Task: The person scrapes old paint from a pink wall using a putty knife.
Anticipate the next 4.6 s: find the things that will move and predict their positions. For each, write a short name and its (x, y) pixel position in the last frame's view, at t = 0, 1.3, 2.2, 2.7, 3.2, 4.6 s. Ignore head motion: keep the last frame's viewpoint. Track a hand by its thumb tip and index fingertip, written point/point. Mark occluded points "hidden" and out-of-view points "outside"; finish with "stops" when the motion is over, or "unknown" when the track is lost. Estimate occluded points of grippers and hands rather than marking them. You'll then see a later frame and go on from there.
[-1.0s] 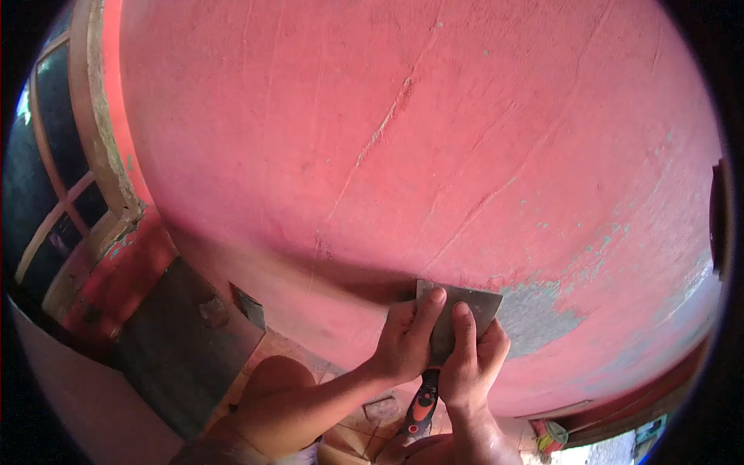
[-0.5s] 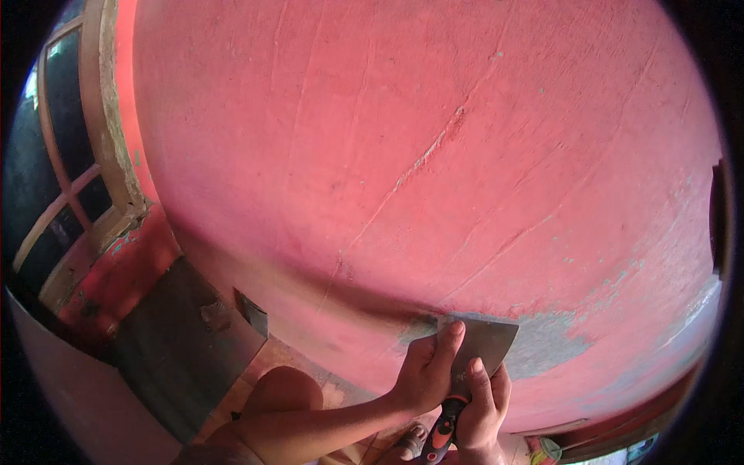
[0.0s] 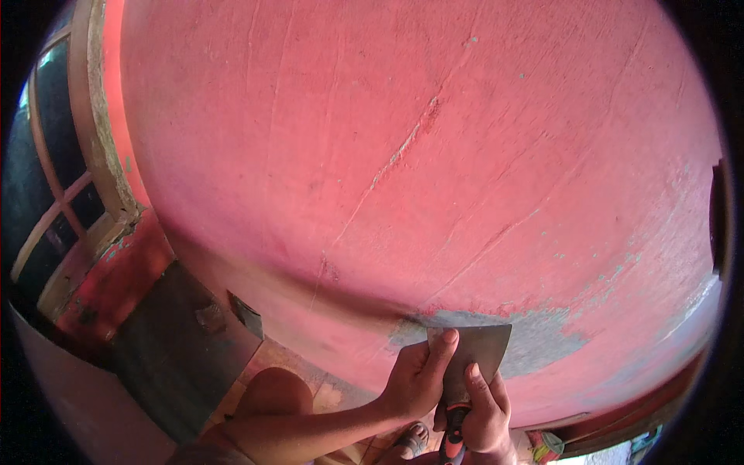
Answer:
putty knife with black and orange handle: (463, 378) (463, 374) (461, 368) (459, 372) (445, 355) (452, 360)
left hand: (448, 333)/(461, 361) (444, 325)/(466, 355) (448, 321)/(465, 355) (445, 316)/(460, 349) (435, 304)/(448, 343) (445, 309)/(447, 347)
right hand: (480, 366)/(459, 365) (465, 372)/(452, 360) (463, 366)/(451, 361) (465, 363)/(451, 362) (453, 356)/(444, 353) (457, 360)/(450, 356)

